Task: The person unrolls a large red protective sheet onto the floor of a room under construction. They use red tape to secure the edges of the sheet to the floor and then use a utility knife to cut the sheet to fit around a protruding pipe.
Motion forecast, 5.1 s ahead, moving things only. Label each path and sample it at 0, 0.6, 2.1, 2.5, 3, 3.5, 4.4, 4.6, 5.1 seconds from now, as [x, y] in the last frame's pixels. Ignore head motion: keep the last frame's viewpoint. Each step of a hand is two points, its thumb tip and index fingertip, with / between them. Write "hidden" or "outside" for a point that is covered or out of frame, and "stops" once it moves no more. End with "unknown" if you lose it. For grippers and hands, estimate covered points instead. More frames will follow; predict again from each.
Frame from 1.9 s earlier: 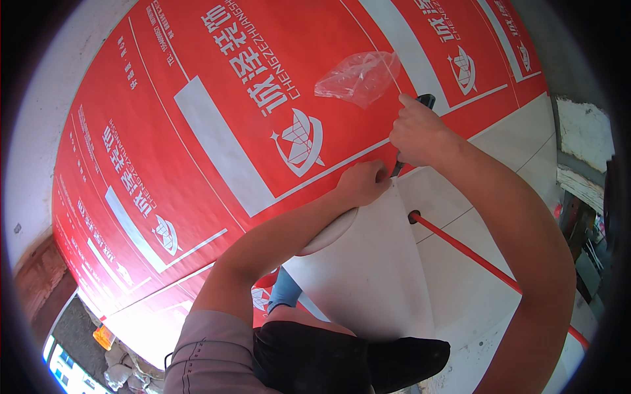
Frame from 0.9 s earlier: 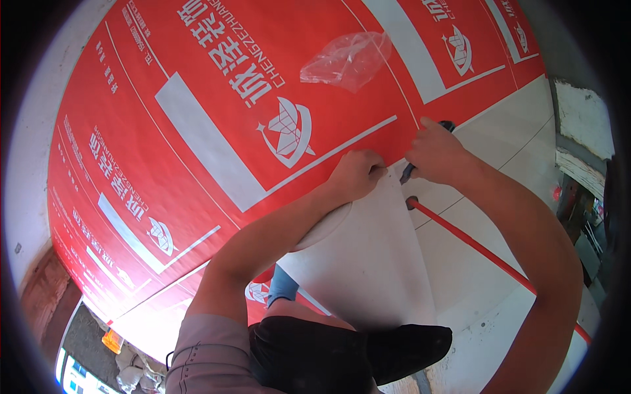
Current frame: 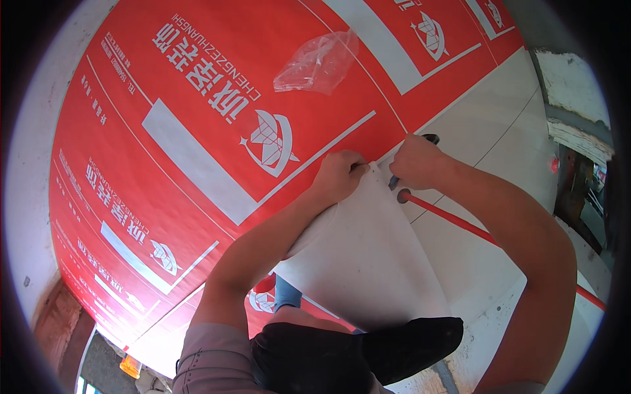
red protective sheet roll with white backing: [361, 249] [360, 250] [369, 254] [376, 259] [371, 272] [369, 275] [364, 269] stops
blue and black utility knife: [408, 164] [422, 182] [451, 235] [406, 261] [391, 265] [396, 267] [425, 243] [422, 230] [421, 229]
left hand: [367, 167]/[364, 167] [364, 168]/[360, 167] [366, 178]/[353, 156] [367, 182]/[362, 159] [379, 202]/[371, 181] [380, 210]/[369, 200] stops
right hand: [409, 181]/[421, 174] [422, 193]/[437, 189] [457, 246]/[471, 244] [402, 270]/[408, 271] [390, 277]/[395, 269] [394, 277]/[401, 277] [426, 254]/[430, 250] [426, 242]/[430, 239] [427, 240]/[429, 236]

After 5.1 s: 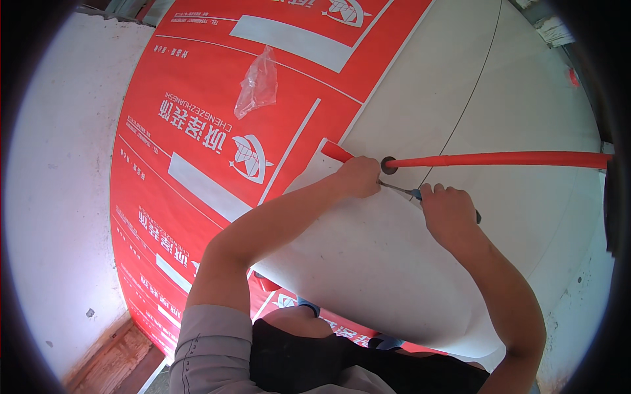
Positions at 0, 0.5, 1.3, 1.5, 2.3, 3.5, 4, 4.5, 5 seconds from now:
blue and black utility knife: [422, 195] [421, 197] [426, 218] [423, 222] [424, 222] [433, 222] [427, 226] [430, 226] [423, 215]
left hand: [375, 190]/[368, 184] [375, 190]/[369, 186] [383, 192]/[377, 190] stops
right hand: [435, 207]/[435, 201] [427, 206]/[427, 205] [430, 222]/[435, 225] [423, 222]/[430, 233] [423, 222]/[431, 235] [429, 220]/[435, 231] [428, 222]/[432, 235] [429, 223]/[437, 235] [422, 212]/[430, 224]

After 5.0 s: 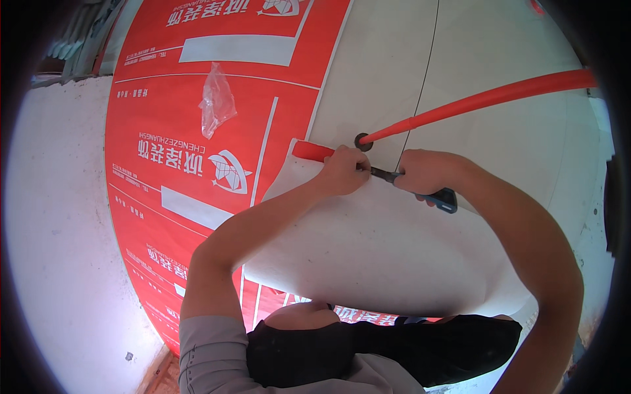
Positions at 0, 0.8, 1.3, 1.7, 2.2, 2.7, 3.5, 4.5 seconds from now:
blue and black utility knife: [409, 184] [411, 189] [413, 198] [406, 205] [404, 207] [430, 191] [429, 194] [412, 203]
left hand: [366, 172]/[365, 170] [370, 171]/[367, 170] [371, 166]/[367, 166] [370, 164]/[367, 164] [373, 157]/[369, 153] [365, 159]/[366, 146] [373, 154]/[373, 149] [363, 178]/[358, 162]
right hand: [407, 181]/[420, 191] [403, 185]/[415, 197] [403, 191]/[413, 204] [399, 196]/[407, 212] [402, 197]/[404, 211] [438, 202]/[440, 192] [436, 205]/[438, 194] [421, 217]/[420, 196]

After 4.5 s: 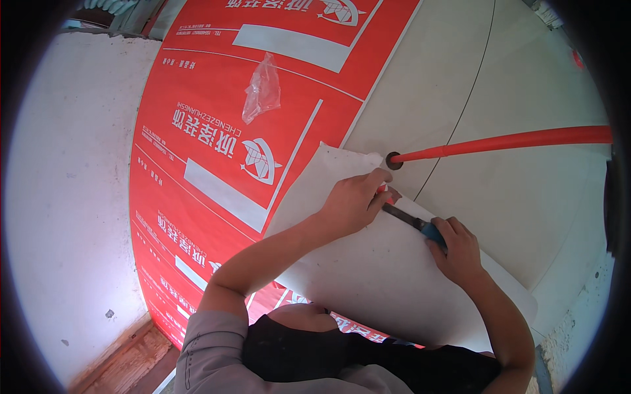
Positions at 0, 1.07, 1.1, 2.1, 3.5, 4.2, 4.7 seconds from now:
red protective sheet roll with white backing: [386, 258] [382, 260] [383, 260] [389, 259] [416, 250] [430, 245] [448, 252]
blue and black utility knife: [427, 229] [421, 202] [421, 201] [411, 183] hidden [455, 339] [455, 339]
small triangular sheet scrap: [390, 194] [387, 195] [387, 194] [387, 198] [195, 147] stops
left hand: [387, 195]/[386, 179] [384, 188]/[374, 187] [384, 188]/[374, 187] [380, 191]/[373, 193] [270, 205]/[278, 203] [277, 176]/[286, 173] [270, 177]/[285, 172]
right hand: [432, 244]/[436, 224] [427, 211]/[426, 190] [429, 211]/[428, 189] [418, 197]/[423, 175] [473, 346]/[473, 347] [484, 333]/[497, 329] [492, 322]/[511, 319]

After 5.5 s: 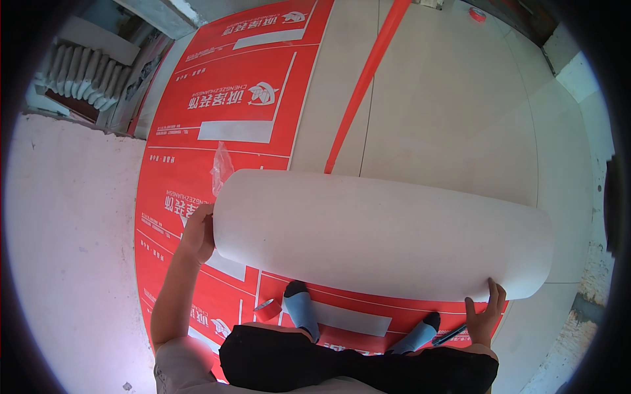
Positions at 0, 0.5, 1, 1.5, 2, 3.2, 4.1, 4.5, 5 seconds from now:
red protective sheet roll with white backing: [383, 234] [397, 227] [398, 211] [412, 183] [424, 163] [430, 180] [435, 166] [437, 158] [432, 154]
left hand: [212, 203]/[232, 205] [188, 200]/[204, 184] [186, 236]/[209, 163] [246, 192]/[308, 140] [243, 108]/[332, 97] [355, 155]/[360, 143] [375, 143]/[377, 135] [366, 176]/[365, 163] [347, 84]/[341, 70]
right hand: [469, 302]/[488, 282] [488, 287]/[517, 263] [525, 264]/[532, 257] [528, 238]/[550, 222] [530, 214]/[549, 195] [477, 188]/[465, 170] [448, 193]/[445, 187] [431, 176]/[437, 179] [422, 122]/[432, 111]

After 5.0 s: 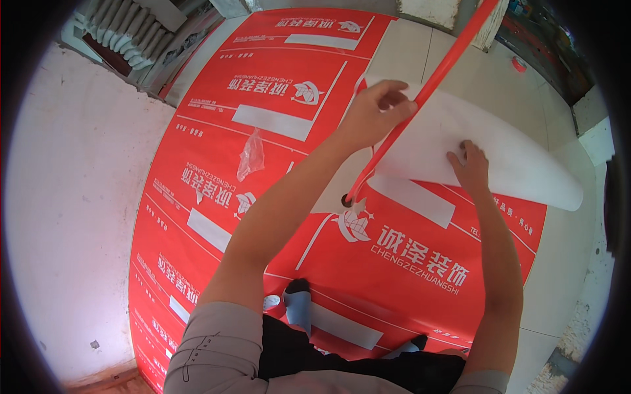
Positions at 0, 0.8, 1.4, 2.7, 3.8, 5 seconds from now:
red protective sheet roll with white backing: [454, 187] [439, 185] [425, 189] [459, 181] stops
left hand: [406, 106]/[400, 92] [335, 153]/[322, 158] [338, 134]/[334, 138] [180, 352]/[184, 351] [104, 74]/[106, 81] outside/[318, 1]
right hand: [453, 156]/[463, 148] [452, 156]/[454, 108] [454, 141]/[445, 95] outside outside/[329, 33] [325, 124]/[324, 124]

